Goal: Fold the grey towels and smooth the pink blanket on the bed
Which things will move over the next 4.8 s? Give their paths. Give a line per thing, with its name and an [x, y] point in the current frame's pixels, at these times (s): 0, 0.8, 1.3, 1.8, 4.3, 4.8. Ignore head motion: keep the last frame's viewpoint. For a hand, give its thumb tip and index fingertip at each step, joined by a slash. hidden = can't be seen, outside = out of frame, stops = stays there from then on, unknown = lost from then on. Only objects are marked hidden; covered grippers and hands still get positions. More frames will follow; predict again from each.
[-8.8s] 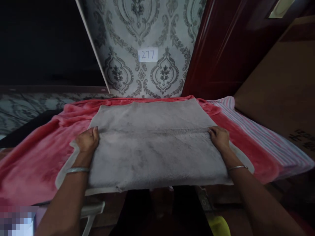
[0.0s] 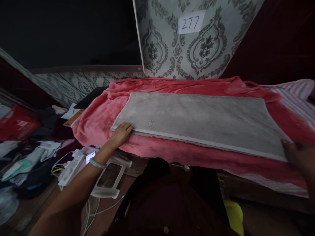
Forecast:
grey towel: [197, 121] [194, 118] [185, 115] [184, 111] stops
pink fleece blanket: [101, 118] [101, 118] [101, 118] [101, 118] [105, 107] [106, 104]
left hand: [128, 131]/[134, 130] [155, 133]/[159, 133] [162, 133]/[162, 135] [192, 123]/[197, 115] [134, 89]/[131, 88] [134, 87]/[132, 84]

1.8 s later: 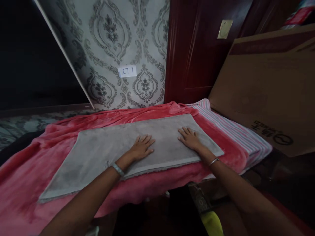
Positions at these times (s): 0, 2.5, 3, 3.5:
pink fleece blanket: [34, 170] [28, 174] [32, 167] [81, 127]
left hand: [153, 151]/[155, 141] [89, 129]/[86, 128] [90, 126]/[86, 123] [101, 137]/[100, 132]

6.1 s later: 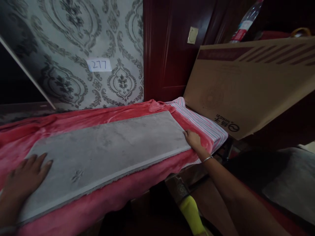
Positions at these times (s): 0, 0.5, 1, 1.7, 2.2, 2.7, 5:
pink fleece blanket: [17, 144] [17, 144] [17, 144] [100, 114] [103, 113] [106, 113] outside
right hand: [184, 132]/[185, 133] [177, 125]/[178, 128] [167, 114]/[167, 115] [166, 110]/[167, 105] unknown

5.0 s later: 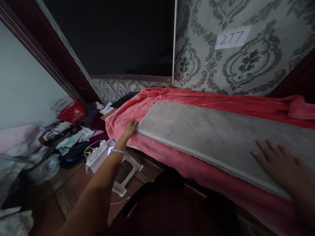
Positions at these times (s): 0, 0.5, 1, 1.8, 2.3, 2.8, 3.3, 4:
left hand: [135, 123]/[139, 124] [137, 126]/[135, 129] [138, 125]/[137, 129] [137, 127]/[136, 131] [136, 126]/[136, 129] [147, 113]/[151, 111] [160, 109]/[161, 104] [159, 105]/[157, 103]

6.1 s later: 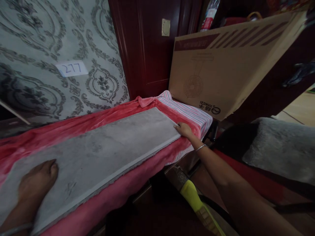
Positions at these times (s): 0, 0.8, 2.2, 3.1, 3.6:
left hand: [54, 167]/[59, 160] [98, 165]/[99, 154] [116, 143]/[112, 135] stops
right hand: [175, 126]/[176, 126] [174, 126]/[177, 126] [152, 128]/[151, 122] [151, 117]/[151, 113] [143, 117]/[144, 113]

